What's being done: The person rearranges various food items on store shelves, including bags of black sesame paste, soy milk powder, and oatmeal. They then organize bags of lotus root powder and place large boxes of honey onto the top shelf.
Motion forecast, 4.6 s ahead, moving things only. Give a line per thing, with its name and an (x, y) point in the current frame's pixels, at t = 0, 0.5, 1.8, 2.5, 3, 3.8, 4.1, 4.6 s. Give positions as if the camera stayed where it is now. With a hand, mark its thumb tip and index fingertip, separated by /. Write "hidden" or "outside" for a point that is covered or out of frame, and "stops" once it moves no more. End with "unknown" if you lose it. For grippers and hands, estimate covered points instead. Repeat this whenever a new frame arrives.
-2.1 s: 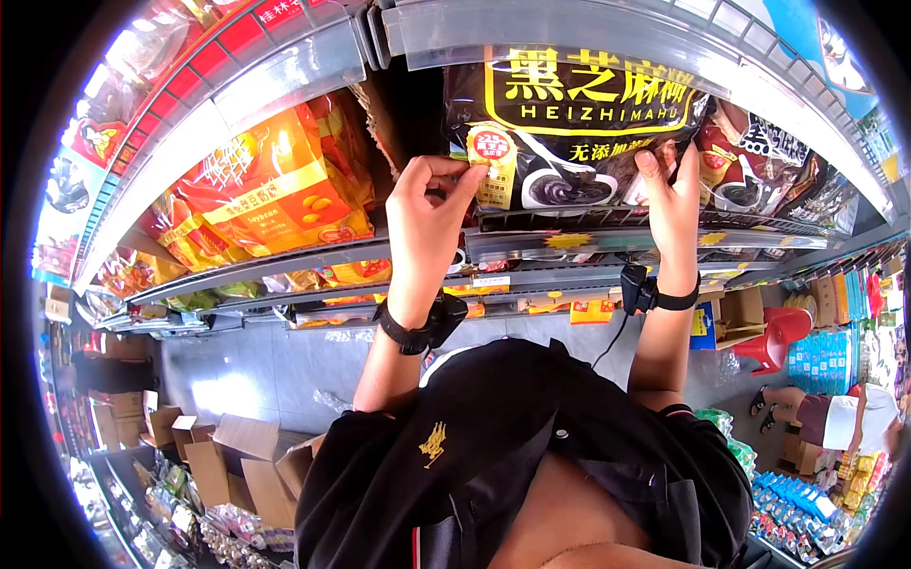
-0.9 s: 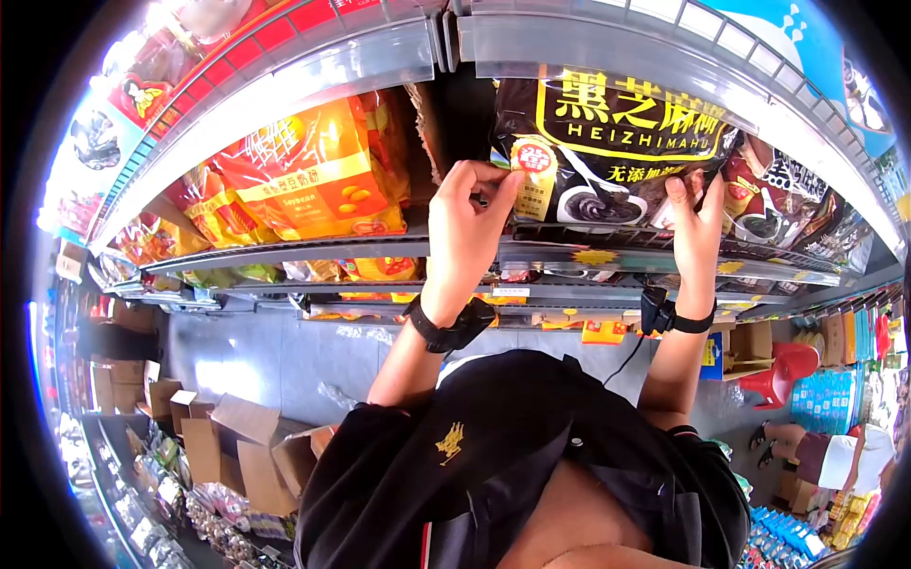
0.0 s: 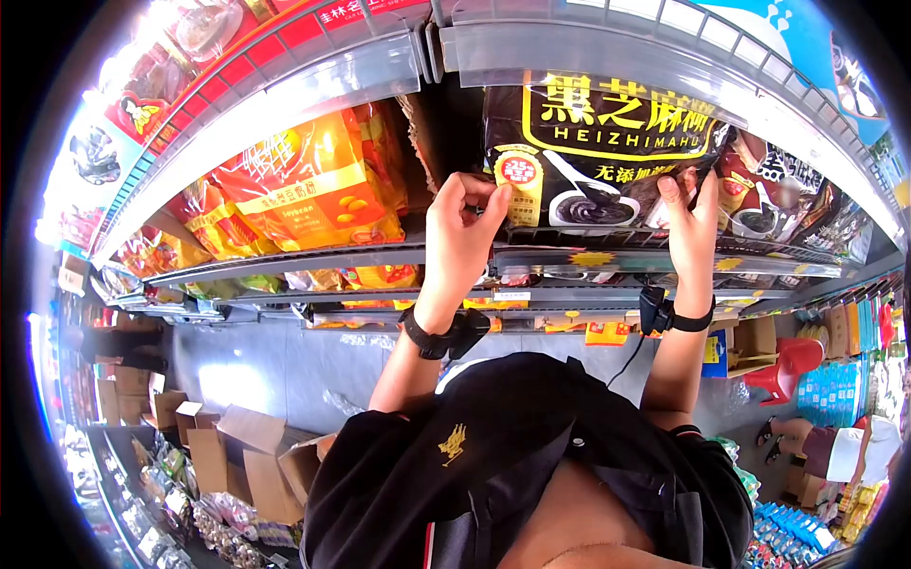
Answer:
left hand: (506, 191)/(493, 195) (500, 201)/(493, 193) (502, 171)/(490, 180) (511, 185)/(497, 189) (339, 486)/(360, 429) (433, 354)/(308, 527) (232, 428)/(212, 467) (528, 216)/(480, 153)
right hand: (663, 176)/(683, 161) (664, 176)/(683, 162) (667, 177)/(686, 171) (665, 176)/(686, 165) (796, 425)/(811, 364) (821, 533)/(849, 512) (827, 522)/(842, 515) (701, 232)/(722, 199)

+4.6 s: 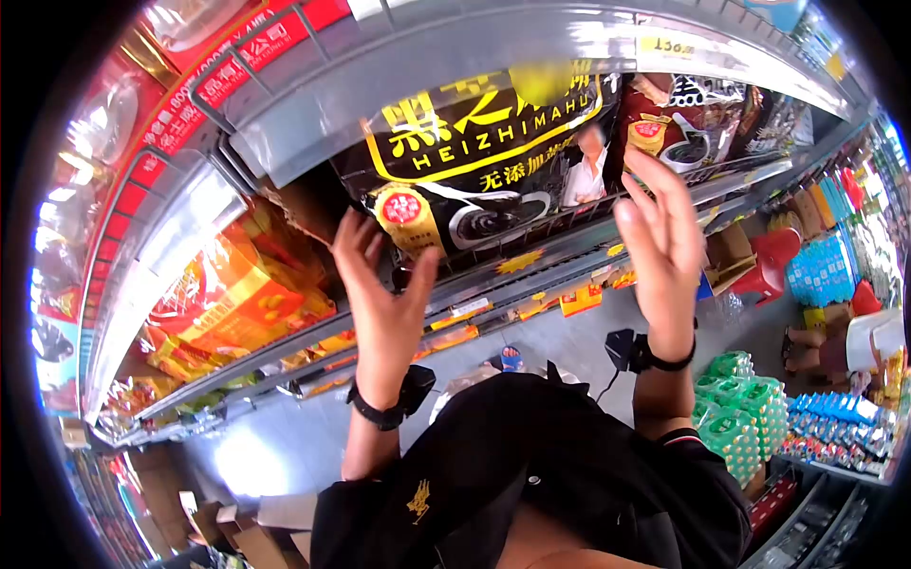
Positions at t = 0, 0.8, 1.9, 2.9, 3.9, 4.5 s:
black sesame paste bag with yellow lettering: (484, 156) (481, 161) (595, 140) stops
dark red sesame paste bag: (683, 121) (683, 121) (683, 121) (696, 113) (684, 117) (696, 107)
left hand: (431, 252)/(358, 210) (436, 262)/(395, 216) (452, 247)/(400, 251) (691, 152)/(648, 100) (659, 132)/(616, 120) (684, 126)/(639, 82)
right hand: (619, 206)/(634, 156) (532, 218)/(602, 141) (663, 219)/(674, 159) (729, 160)/(743, 121) (722, 160)/(736, 130) (728, 140)/(744, 115)

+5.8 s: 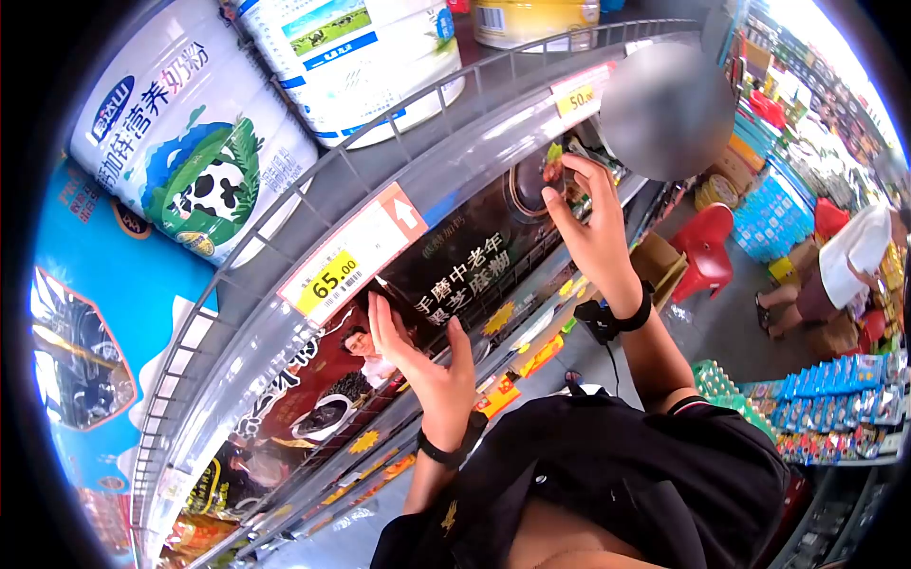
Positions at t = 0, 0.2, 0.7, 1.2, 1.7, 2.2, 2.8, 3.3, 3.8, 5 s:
dark brown sesame paste bag with bowl picture: (477, 249) (476, 245) (472, 234) (472, 226) (478, 223) stops
yellow Nestle milk powder pouch: (581, 165) (581, 165) (581, 165) (581, 165) (574, 151) (570, 141) (593, 121) (599, 121) (601, 115) (565, 145)
left hand: (448, 322)/(373, 301) (465, 304)/(380, 280) (454, 268)/(377, 263) (457, 262)/(384, 274) (598, 200)/(591, 177) (601, 191)/(586, 175) (616, 177)/(596, 136) (617, 166)/(581, 118) (646, 182)/(616, 133) (620, 201)/(591, 165)
right hand: (548, 195)/(566, 160) (531, 174)/(549, 129) (536, 186)/(516, 131) (531, 194)/(526, 133) (592, 162)/(604, 148) (584, 159)/(585, 124) (604, 131)/(604, 116) (619, 118)/(614, 126) (619, 111)/(610, 123) (563, 138)/(559, 117)

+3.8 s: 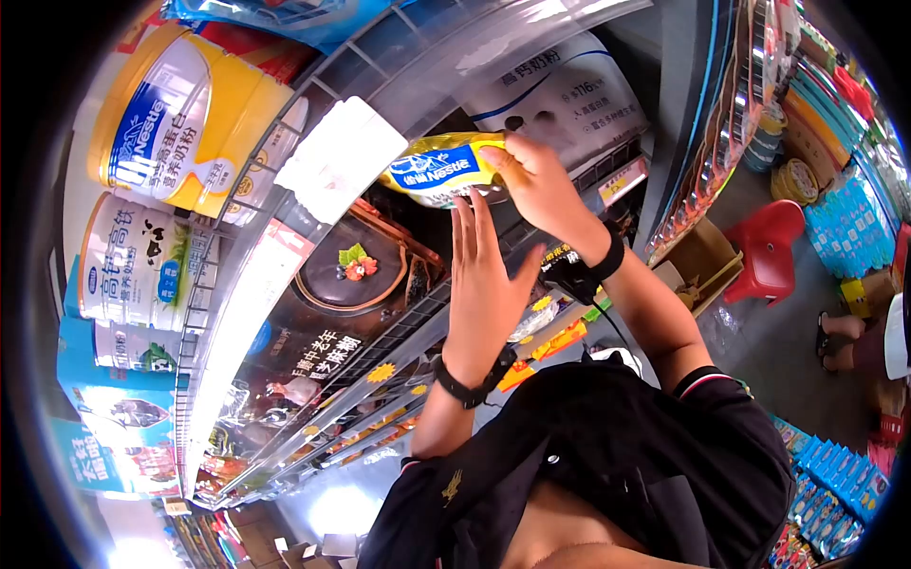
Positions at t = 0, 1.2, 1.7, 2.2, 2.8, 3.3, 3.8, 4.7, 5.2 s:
yellow Nestle milk powder pouch: (446, 171) (410, 219) (401, 231) (405, 235) hidden hidden hidden hidden hidden
left hand: (537, 251)/(474, 191) (459, 298)/(412, 259) (420, 334)/(404, 319) (419, 325)/(378, 307) outside outside outside (322, 490)/(326, 487) (412, 441)/(412, 438)
right hand: (483, 150)/(488, 162) (395, 217)/(438, 157) (386, 222)/(405, 181) (514, 211)/(501, 199) outside/(493, 553) outside (331, 554)/(334, 533) (330, 486)/(330, 479) (420, 425)/(421, 420)

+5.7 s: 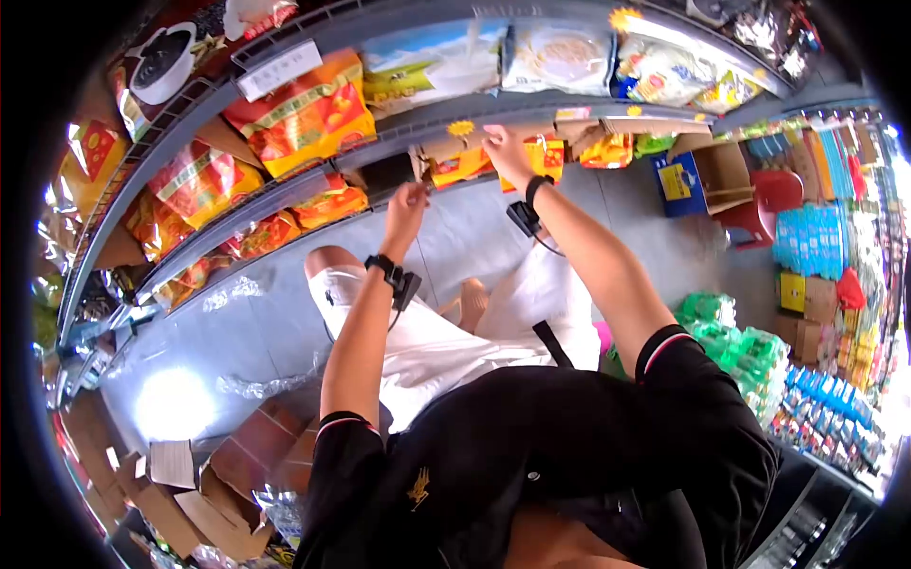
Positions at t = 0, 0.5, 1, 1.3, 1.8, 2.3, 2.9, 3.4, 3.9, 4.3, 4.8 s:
left hand: (422, 191)/(425, 185) (456, 142)/(451, 122) (455, 153)/(451, 124) (454, 155)/(446, 128) (460, 150)/(452, 124) (465, 151)/(460, 120) (466, 153)/(465, 123) (463, 155)/(462, 121) (458, 158)/(451, 125) (459, 157)/(457, 123) (430, 144)/(431, 118)
right hand: (482, 138)/(485, 127) (475, 132)/(479, 120) (470, 139)/(477, 123) (464, 138)/(467, 123) (467, 136)/(473, 119) (475, 134)/(475, 120) (487, 97)/(493, 104) (497, 102)/(499, 97) (478, 132)/(481, 123) (478, 137)/(477, 119) (502, 113)/(497, 103)

